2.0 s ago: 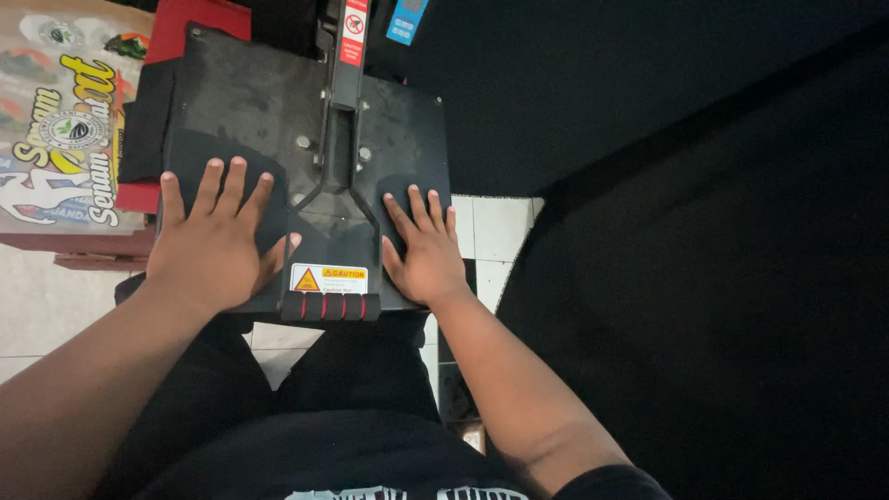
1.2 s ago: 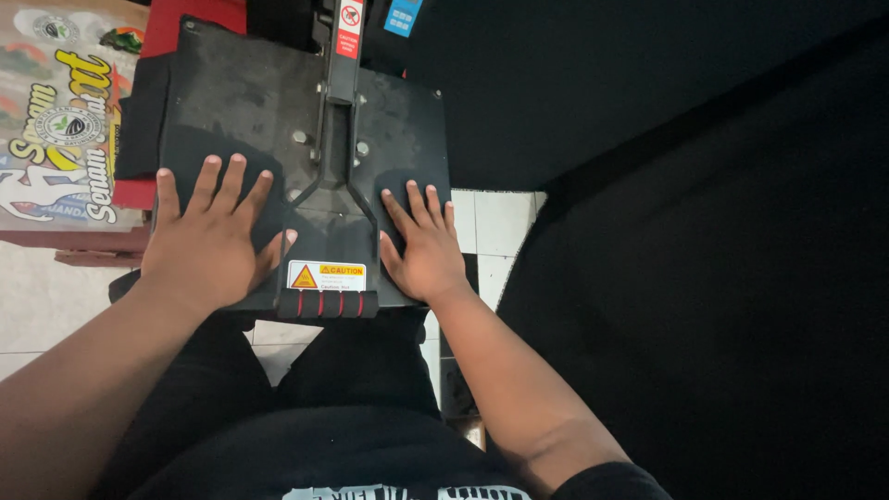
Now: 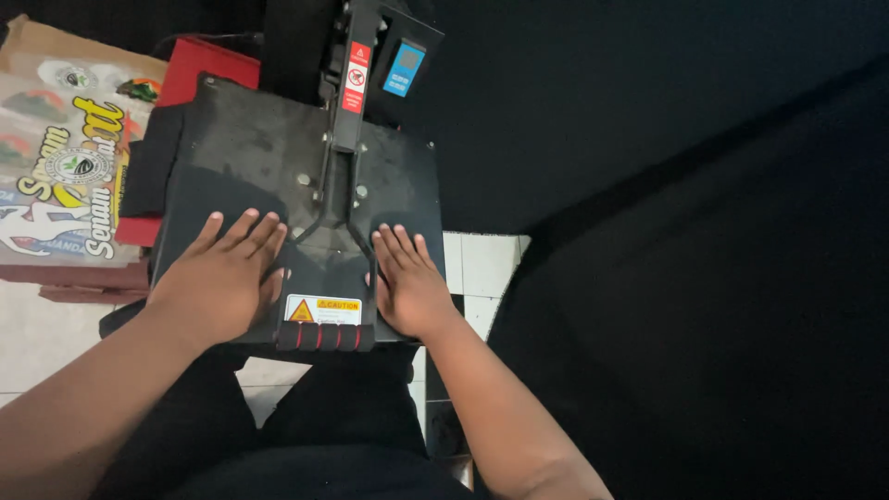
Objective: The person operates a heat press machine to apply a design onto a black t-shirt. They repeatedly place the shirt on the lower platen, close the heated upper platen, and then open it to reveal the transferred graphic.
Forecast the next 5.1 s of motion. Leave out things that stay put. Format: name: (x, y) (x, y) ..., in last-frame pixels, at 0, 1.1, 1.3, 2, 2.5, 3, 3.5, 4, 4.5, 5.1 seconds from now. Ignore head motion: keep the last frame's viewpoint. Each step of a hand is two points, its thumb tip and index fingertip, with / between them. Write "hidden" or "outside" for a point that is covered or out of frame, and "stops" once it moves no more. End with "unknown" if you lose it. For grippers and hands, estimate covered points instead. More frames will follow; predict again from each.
left hand: (279, 276)/(280, 228) (268, 324)/(247, 261) (270, 325)/(246, 262) (273, 350)/(253, 281) (282, 262)/(263, 209) (272, 319)/(259, 255) (289, 297)/(269, 233) (318, 343)/(316, 280) (244, 286)/(230, 228) (280, 280)/(243, 220)
right hand: (373, 278)/(374, 237) (368, 260)/(392, 222) (374, 292)/(393, 247) (373, 292)/(392, 249) (377, 293)/(394, 250) (377, 292)/(394, 249) (377, 291)/(389, 250) (334, 340)/(324, 288) (401, 285)/(410, 250) (377, 269)/(399, 229)

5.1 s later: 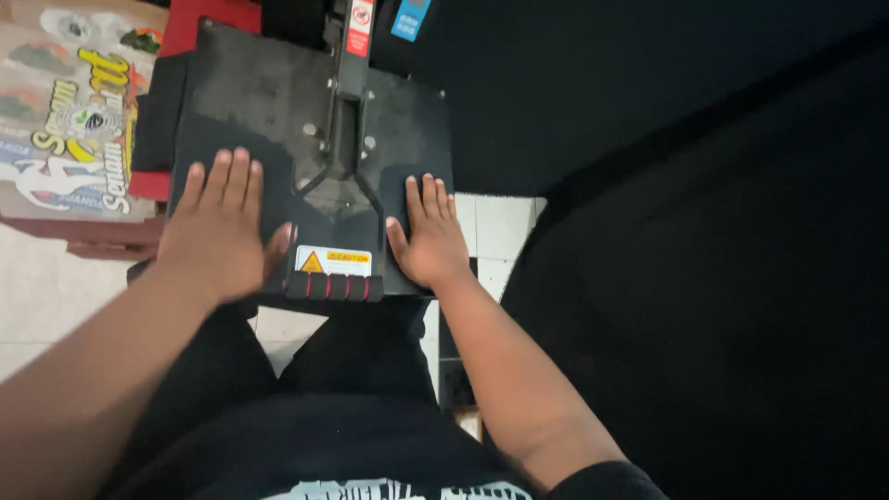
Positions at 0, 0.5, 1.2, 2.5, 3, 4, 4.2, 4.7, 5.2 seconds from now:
black heat press upper platen with handle: (314, 160) (314, 160) (314, 160) (314, 160) (314, 160) (297, 165) (291, 166) (282, 167) (305, 161)
left hand: (293, 231)/(253, 170) (300, 228)/(263, 163) (314, 228)/(285, 172) (288, 215)/(256, 156) (288, 214)/(256, 155) (291, 245)/(258, 180) (288, 274)/(261, 203) (290, 273)/(264, 204) (292, 265)/(264, 197)
right hand: (389, 222)/(411, 182) (389, 223)/(411, 185) (389, 223)/(411, 183) (385, 233)/(386, 193) (436, 204)/(441, 175) (316, 298)/(335, 283) (315, 296)/(335, 283) (324, 299)/(342, 279) (452, 275)/(449, 276)

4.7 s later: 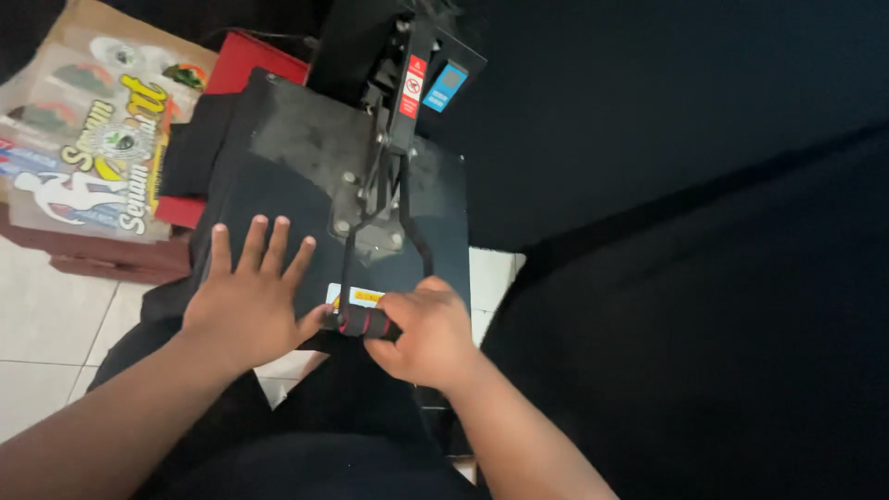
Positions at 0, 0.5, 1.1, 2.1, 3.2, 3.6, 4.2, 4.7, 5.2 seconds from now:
black heat press upper platen with handle: (344, 212) (353, 207) (360, 216) (383, 210) (444, 192) stops
left hand: (325, 307)/(308, 242) (331, 301)/(315, 236) (217, 300)/(238, 280) (225, 279)/(250, 264) (288, 270)/(276, 231) (298, 293)/(286, 244) (286, 320)/(278, 265) (284, 321)/(279, 266) (293, 313)/(279, 260)
right hand: (365, 335)/(384, 318) (472, 321)/(467, 322) (479, 332)/(467, 329) (514, 323)/(494, 317) (443, 293)/(467, 266) (377, 302)/(382, 267) (379, 318)/(380, 284) stops

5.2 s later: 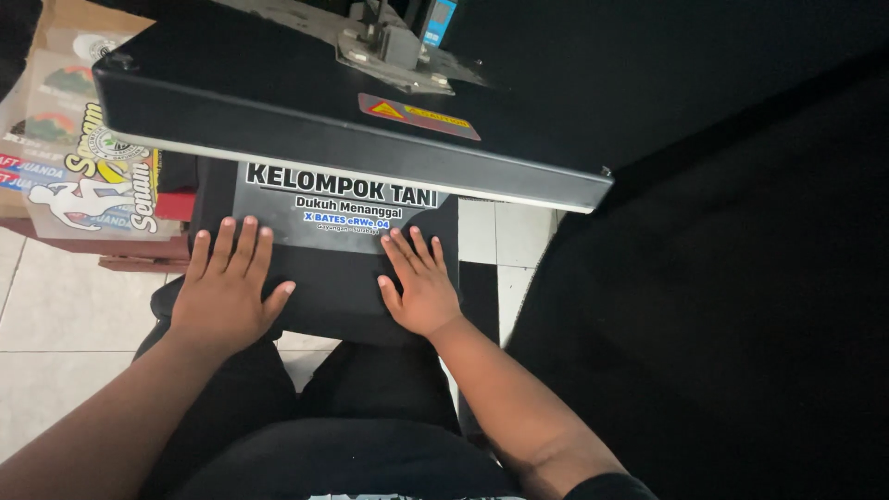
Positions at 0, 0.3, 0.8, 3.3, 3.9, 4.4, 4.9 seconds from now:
right hand: (380, 278)/(383, 239) (379, 279)/(381, 241) (381, 279)/(384, 239) (499, 426)/(486, 431) (485, 396)/(483, 405) (448, 264)/(465, 248) (466, 292)/(460, 281)

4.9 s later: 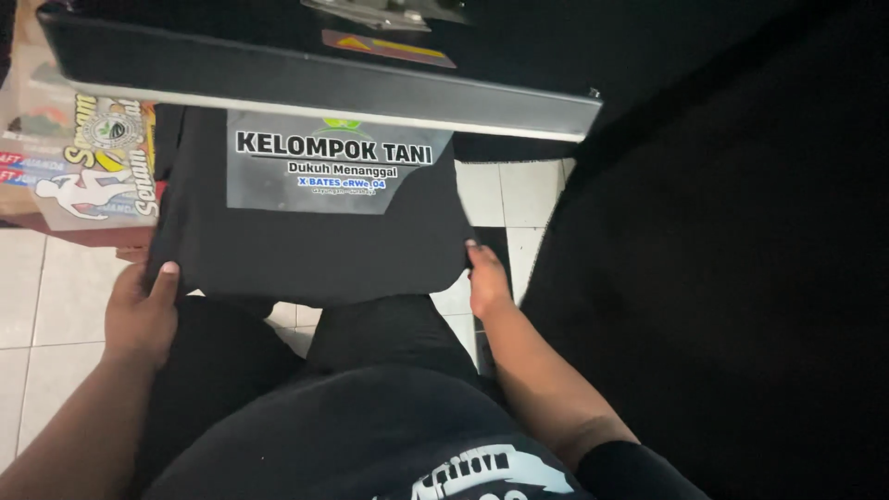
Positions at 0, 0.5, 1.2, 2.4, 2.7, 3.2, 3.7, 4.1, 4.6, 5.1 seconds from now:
black heat press upper platen with handle: (326, 53) (326, 53) (326, 53) (326, 53) (326, 53) (326, 53) (326, 53) (326, 53) (358, 44) (347, 112)
black t-shirt with printed transfer: (320, 211) (323, 212) (319, 212) (320, 216) (321, 214) (341, 233) stops
left hand: (168, 266)/(167, 276) (177, 278)/(176, 253) (163, 280)/(165, 257) (281, 297)/(280, 252) (275, 292)/(262, 245) (257, 260)/(230, 215) (257, 263)/(232, 216) (134, 184)/(134, 189) outside (233, 95)/(124, 130)
right hand: (470, 255)/(463, 245) (486, 239)/(487, 259) (486, 242)/(485, 247) (390, 278)/(382, 242) (406, 268)/(405, 233) (409, 246)/(419, 209) (413, 245)/(424, 209) (535, 176)/(533, 163) (529, 57)/(553, 99) (507, 141)/(523, 170)

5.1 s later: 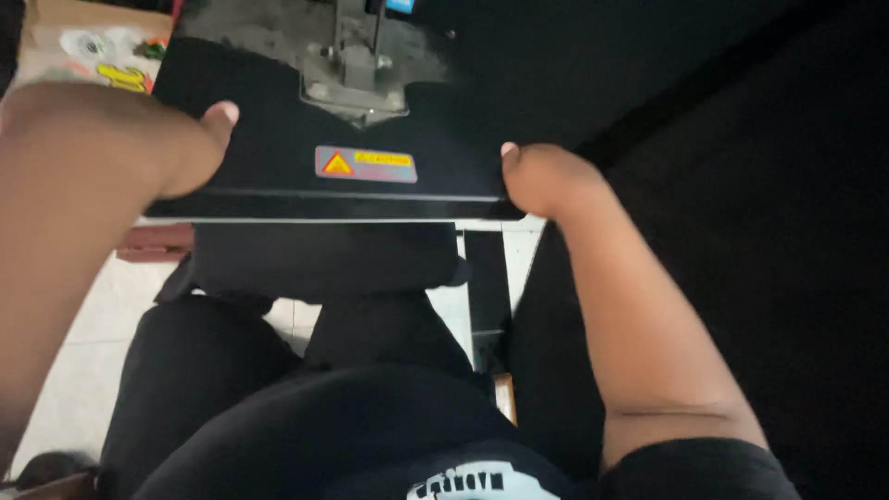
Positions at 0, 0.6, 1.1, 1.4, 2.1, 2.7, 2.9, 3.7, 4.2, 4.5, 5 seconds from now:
black heat press upper platen with handle: (340, 118) (328, 139) stops
left hand: (231, 97)/(127, 128) (245, 186)/(176, 198) (251, 200)/(175, 190) (251, 198)/(184, 204) (311, 189)/(282, 135) (313, 193)/(282, 130) (314, 192)/(287, 124) (318, 188)/(291, 117) (314, 191)/(303, 137) (308, 192)/(283, 115) (310, 188)/(296, 137)
right hand: (507, 147)/(524, 175) (479, 208)/(490, 226) (474, 214)/(479, 231) (473, 215)/(480, 230) (395, 185)/(405, 142) (395, 189)/(409, 140) (395, 186)/(412, 135) (396, 187)/(420, 127) (389, 186)/(401, 142) (389, 186)/(413, 127) (384, 185)/(398, 144)

